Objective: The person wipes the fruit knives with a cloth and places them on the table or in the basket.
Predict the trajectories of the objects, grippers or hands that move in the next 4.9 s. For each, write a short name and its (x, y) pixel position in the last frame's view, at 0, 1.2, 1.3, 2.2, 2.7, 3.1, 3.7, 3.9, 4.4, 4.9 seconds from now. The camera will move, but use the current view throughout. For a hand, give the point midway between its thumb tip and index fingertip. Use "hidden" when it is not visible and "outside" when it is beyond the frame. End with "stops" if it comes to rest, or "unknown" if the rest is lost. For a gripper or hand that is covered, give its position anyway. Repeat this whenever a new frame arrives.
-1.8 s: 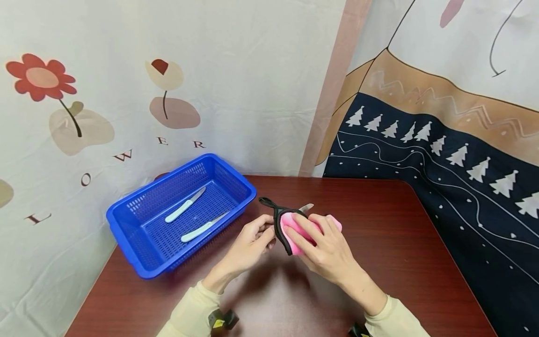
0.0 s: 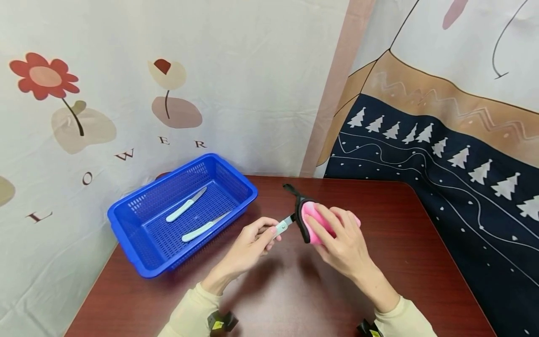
pink cloth with black trim: (323, 221) (316, 221) (320, 219) (341, 210) (316, 222) (313, 224) (311, 225) (302, 231) (315, 220) (337, 208)
right hand: (301, 226) (296, 226) (299, 225) (321, 214) (296, 226) (291, 229) (291, 229) (283, 236) (294, 224) (317, 214)

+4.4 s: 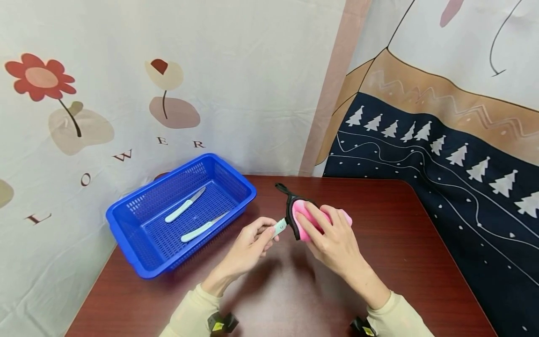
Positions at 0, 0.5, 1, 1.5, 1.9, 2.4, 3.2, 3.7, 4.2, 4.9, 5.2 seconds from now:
pink cloth with black trim: (313, 219) (336, 208) (338, 209) (304, 230) (301, 229) (316, 217) (340, 209) (311, 225) (299, 231) (318, 217) (326, 213)
right hand: (293, 224) (315, 214) (318, 212) (285, 234) (282, 232) (295, 223) (320, 214) (291, 229) (280, 236) (297, 222) (306, 219)

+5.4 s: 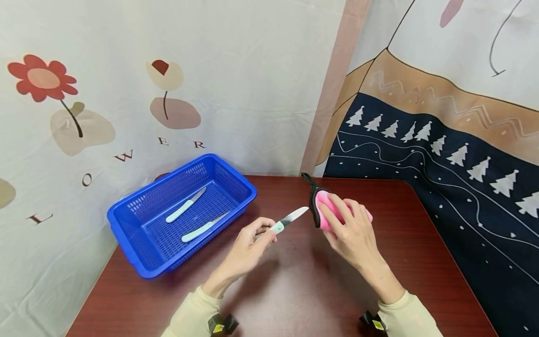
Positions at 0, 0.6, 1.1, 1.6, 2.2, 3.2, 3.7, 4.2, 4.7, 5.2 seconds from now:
pink cloth with black trim: (335, 210) (331, 211) (301, 230) (306, 225) (319, 216) (331, 213) (299, 232) (299, 231) (309, 223) (330, 214)
right hand: (315, 215) (312, 215) (281, 235) (285, 229) (298, 222) (312, 216) (281, 237) (278, 235) (289, 226) (312, 218)

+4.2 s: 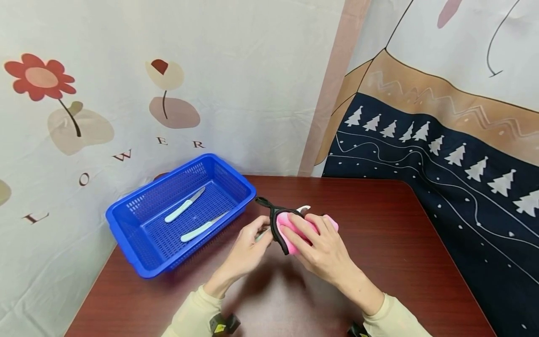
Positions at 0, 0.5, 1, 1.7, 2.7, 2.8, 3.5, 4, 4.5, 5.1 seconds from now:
fruit knife with pale mint handle: (277, 225) (277, 227) (278, 232) (247, 222) (196, 190) (196, 187) (199, 201) stops
pink cloth with black trim: (298, 230) (309, 222) (330, 213) (343, 216) (344, 217) (344, 217) (346, 218) (354, 221) (373, 225) (410, 238)
left hand: (271, 229) (268, 232) (264, 238) (230, 226) (185, 195) (183, 194) (184, 188) (215, 193) (248, 212) (267, 241)
right hand: (278, 234) (288, 226) (311, 218) (325, 220) (327, 222) (328, 222) (329, 224) (337, 224) (358, 224) (396, 225)

